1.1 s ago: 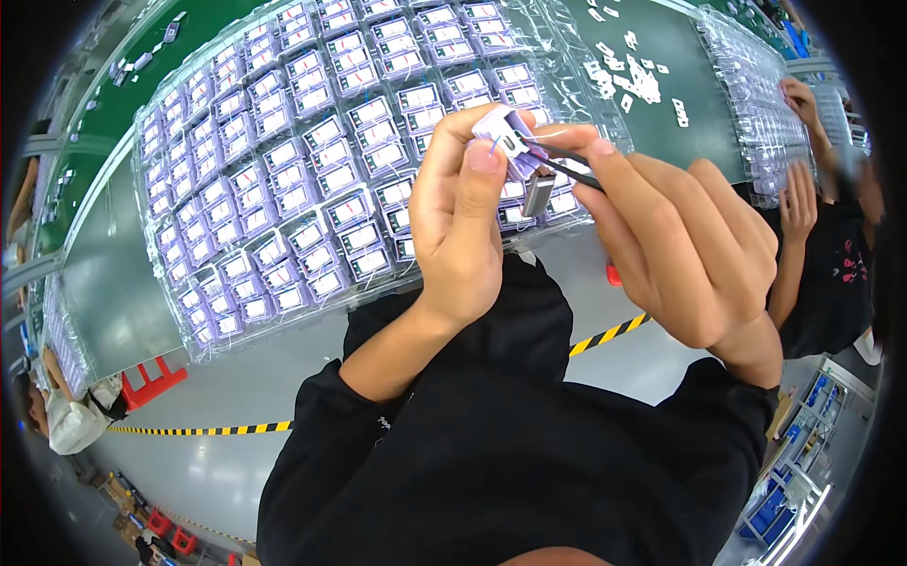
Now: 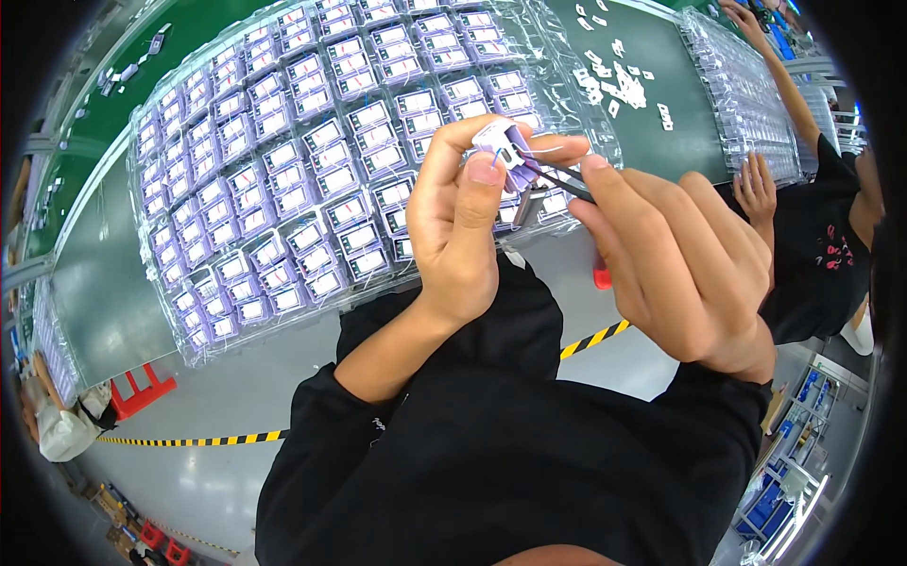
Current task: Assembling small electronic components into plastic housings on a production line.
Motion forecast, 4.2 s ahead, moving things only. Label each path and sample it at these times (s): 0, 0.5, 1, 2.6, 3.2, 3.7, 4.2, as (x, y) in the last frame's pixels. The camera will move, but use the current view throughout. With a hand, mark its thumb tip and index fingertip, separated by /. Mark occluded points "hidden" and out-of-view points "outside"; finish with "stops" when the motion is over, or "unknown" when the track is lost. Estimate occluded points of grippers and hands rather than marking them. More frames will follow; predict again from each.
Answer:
purple plastic housing with electronic insert: (507, 156) (487, 172) (488, 155) (550, 163) (512, 213) (539, 173) (535, 166)
black tweezers: (564, 180) (524, 175) hidden (662, 223) (615, 300) (639, 300) (617, 296)
left hand: (486, 152)/(521, 122) (440, 162)/(477, 141) (464, 148)/(503, 134) (542, 168)/(542, 132) (521, 203)/(501, 178) (540, 177)/(530, 133) (524, 175)/(524, 115)
right hand: (609, 197)/(619, 162) (588, 210)/(583, 171) (669, 123)/(681, 130) (602, 169)/(606, 142) (536, 255)/(551, 214) (559, 223)/(585, 198) (549, 206)/(572, 191)

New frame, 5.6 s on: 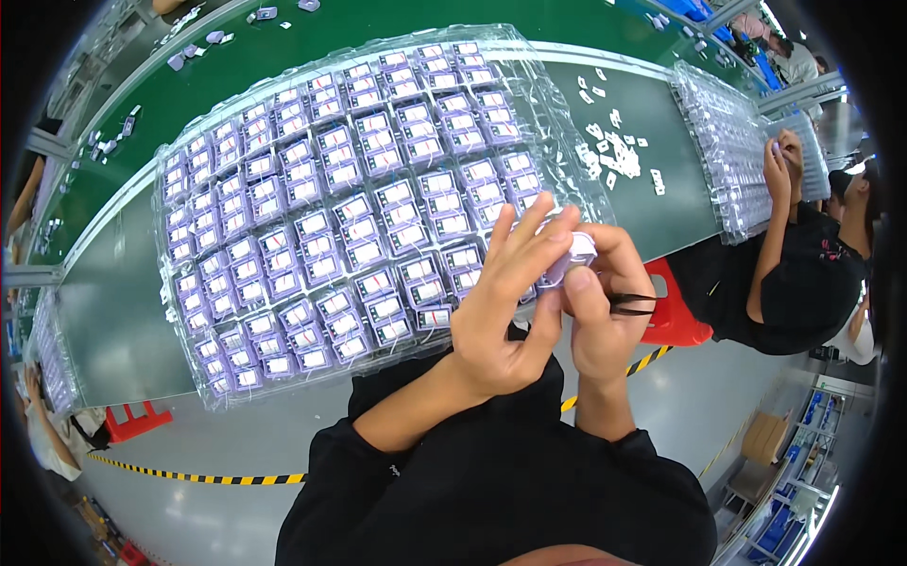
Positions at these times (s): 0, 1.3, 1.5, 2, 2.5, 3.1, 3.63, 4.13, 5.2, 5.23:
purple plastic housing with electronic insert: (570, 258) (548, 109) (579, 203) (567, 249) (561, 251) (566, 252) (562, 260) (568, 265) stops
black tweezers: (628, 304) (582, 83) (632, 174) (617, 237) (591, 247) (607, 263) (580, 268) (593, 238) (594, 88) (597, 88)
left hand: (545, 282)/(556, 232) (571, 313)/(588, 308) (560, 323)/(581, 309) (549, 302)/(566, 286) (547, 299)/(572, 280) (542, 305)/(565, 283) (547, 303)/(565, 286) (544, 303)/(564, 282) (553, 386)/(574, 376) (551, 383)/(572, 373)
right hand: (567, 261)/(569, 228) (561, 116)/(555, 102) (598, 197)/(598, 187) (588, 252)/(588, 234) (593, 244)/(583, 230) (588, 264)/(580, 235) (594, 260)/(583, 242) (584, 264)/(579, 245) (589, 93)/(590, 77) (590, 94)/(590, 77)

